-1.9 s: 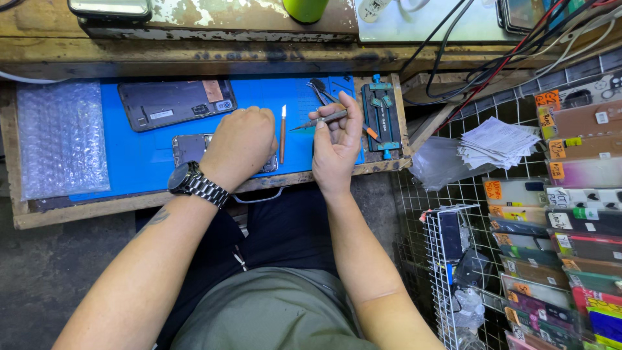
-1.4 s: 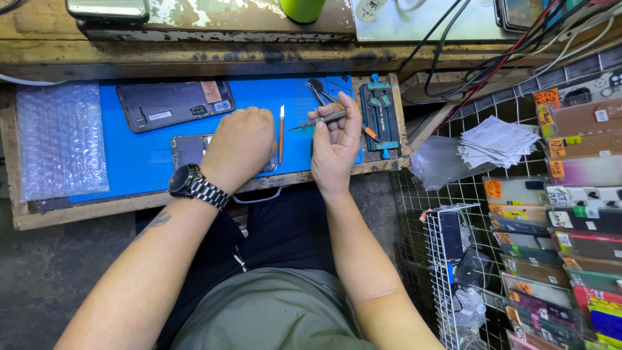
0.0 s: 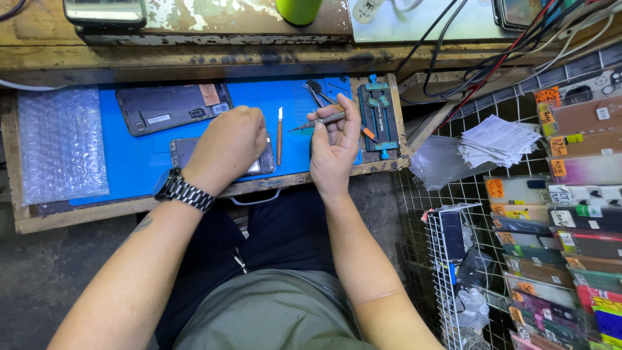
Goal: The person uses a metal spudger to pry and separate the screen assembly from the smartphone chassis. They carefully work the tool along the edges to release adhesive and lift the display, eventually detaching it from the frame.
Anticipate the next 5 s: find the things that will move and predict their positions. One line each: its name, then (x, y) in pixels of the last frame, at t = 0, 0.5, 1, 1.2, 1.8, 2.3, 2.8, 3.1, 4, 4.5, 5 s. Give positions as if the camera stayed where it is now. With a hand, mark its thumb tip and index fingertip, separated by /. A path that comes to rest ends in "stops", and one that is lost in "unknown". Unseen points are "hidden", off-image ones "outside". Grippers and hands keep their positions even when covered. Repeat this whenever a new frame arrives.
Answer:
thin metal spudger tool: (322, 121) (320, 126) (295, 154) (303, 153) (302, 154) (288, 157) (279, 158) (276, 155) (279, 162) stops
left hand: (263, 131)/(256, 132) (260, 174)/(253, 132) (258, 183)/(253, 134) (258, 182)/(252, 134) (258, 181)/(253, 134) (260, 180)/(252, 134) (265, 174)/(258, 131) stops
right hand: (318, 126)/(339, 96) (313, 132)/(341, 102) (288, 163)/(309, 132) (295, 161)/(317, 132) (296, 160)/(315, 135) (281, 163)/(283, 145) (276, 162)/(275, 144) (281, 158)/(277, 141) (280, 163)/(277, 144) stops

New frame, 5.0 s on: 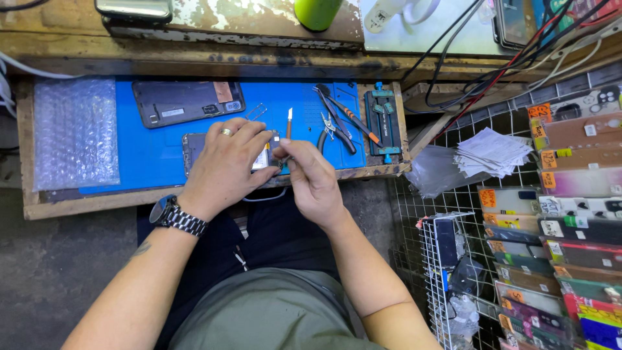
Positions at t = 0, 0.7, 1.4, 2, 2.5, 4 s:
thin metal spudger tool: (283, 160) (284, 158) (289, 159) (292, 157) (292, 150) (319, 148)
left hand: (275, 172)/(270, 135) (274, 172)/(270, 134) (275, 172)/(269, 135) (274, 170)/(268, 134) (273, 169)/(265, 139) (286, 163)/(285, 153)
right hand: (288, 163)/(282, 142) (284, 164)/(284, 144) (286, 163)/(288, 141) (287, 163)/(293, 140) (290, 157)/(297, 131) (311, 155)/(339, 129)

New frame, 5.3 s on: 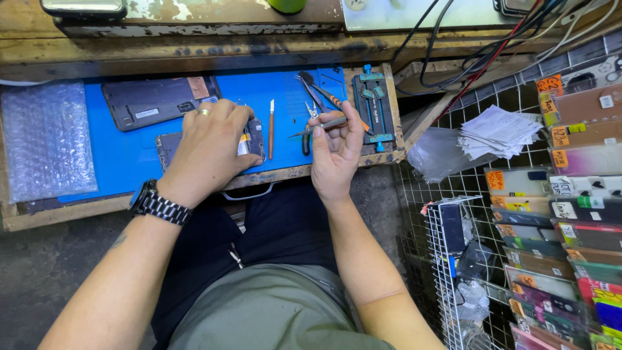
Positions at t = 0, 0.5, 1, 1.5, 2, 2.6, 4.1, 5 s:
thin metal spudger tool: (324, 125) (325, 125) (320, 123) (319, 118) (321, 120) (319, 119) (298, 141) (288, 169)
small dark cover plate: (256, 141) (173, 129) (122, 157) (120, 150) (124, 148) (121, 151) stops
left hand: (257, 163)/(250, 122) (166, 118)/(159, 106) (111, 146)/(101, 133) (120, 153)/(113, 145) (114, 157)/(109, 145) (119, 158)/(112, 148) (200, 173)/(189, 126) (202, 181)/(190, 134)
right hand: (316, 133)/(344, 104) (316, 131)/(343, 102) (310, 128)/(337, 98) (311, 124)/(336, 93) (316, 122)/(340, 93) (313, 123)/(335, 94) (286, 142)/(285, 130) (263, 158)/(259, 139)

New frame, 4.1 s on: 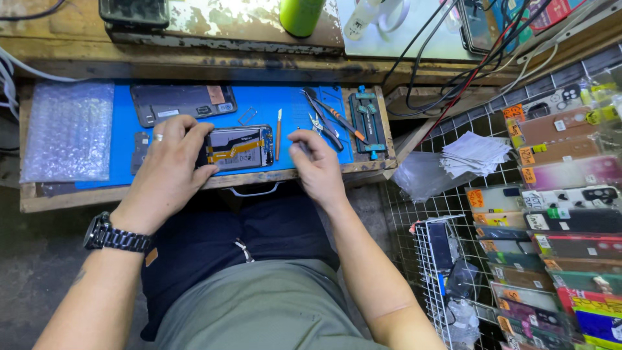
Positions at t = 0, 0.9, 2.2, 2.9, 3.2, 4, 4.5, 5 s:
thin metal spudger tool: (304, 149) (295, 173) (298, 188) (300, 190) (296, 190) (280, 189) stops
left hand: (214, 171)/(209, 126) (216, 177)/(211, 132) (217, 178)/(198, 124) (218, 179)/(199, 126) (218, 180)/(205, 133) (216, 180)/(214, 141) stops
right hand: (293, 149)/(292, 138) (273, 161)/(269, 144) (277, 165)/(270, 147) (280, 162)/(272, 148) (278, 162)/(270, 152) (261, 188)/(262, 156) (246, 206)/(246, 171) (259, 190)/(268, 158)

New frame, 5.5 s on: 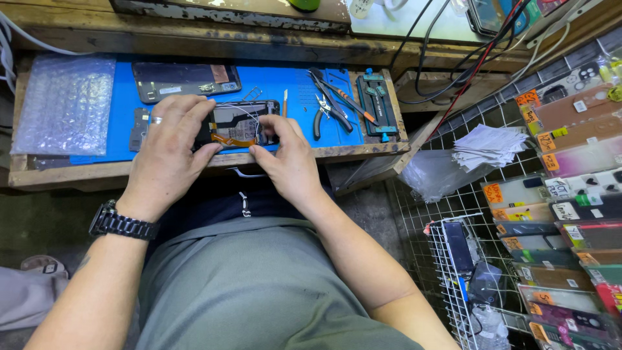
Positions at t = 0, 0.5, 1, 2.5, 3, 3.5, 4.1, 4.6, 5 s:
smartphone chassis: (231, 124) (231, 125) (232, 125) (206, 128) (214, 128) (214, 127) (220, 127) (227, 127) (232, 122)
left hand: (217, 149)/(211, 102) (216, 151)/(209, 104) (216, 151)/(206, 103) (214, 151)/(202, 101) (214, 151)/(202, 103) (214, 151)/(201, 103) (212, 149)/(227, 129) (215, 150)/(209, 103) (217, 149)/(215, 102)
right hand: (254, 148)/(262, 119) (247, 167)/(249, 132) (249, 170)/(257, 143) (223, 137)/(218, 127) (219, 135)/(216, 124) (220, 129)/(221, 124) (263, 116)/(254, 100) (292, 95)/(294, 97) (276, 119)/(274, 102)

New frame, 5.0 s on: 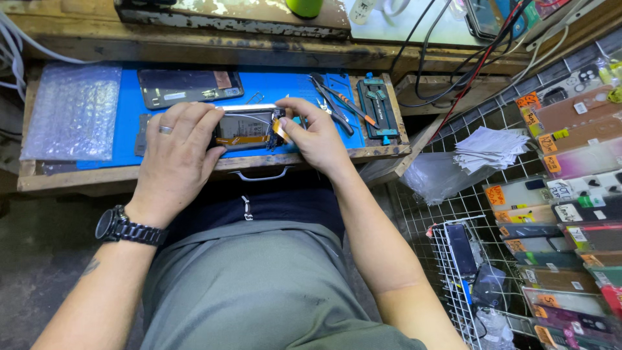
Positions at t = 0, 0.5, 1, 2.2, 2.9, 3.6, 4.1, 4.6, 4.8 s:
thin metal spudger tool: hidden hidden (315, 169) hidden (266, 184) (220, 179) (221, 173) (281, 121) (291, 132)
smartphone chassis: (236, 127) (240, 132) (203, 89) (100, 124) (103, 125) (110, 120) (120, 149) (213, 206) (225, 208)
phone screen assembly: hidden hidden (237, 133) (219, 142) (208, 116) (210, 107) (182, 96) (171, 98) (171, 98)
left hand: (222, 154)/(220, 108) (239, 157)/(232, 103) (223, 117)/(205, 68) (24, 119)/(121, 106) (16, 115)/(123, 100) (28, 108)/(131, 94) (140, 152)/(153, 117) (207, 188)/(232, 173) (226, 197)/(243, 179)
right hand: (278, 124)/(276, 108) (284, 122)/(279, 110) (292, 101)/(283, 93) (245, 135)/(248, 119) (236, 131)/(245, 139) (215, 115)/(218, 123) (181, 126)/(181, 118) (266, 114)/(264, 99) (273, 128)/(264, 123)

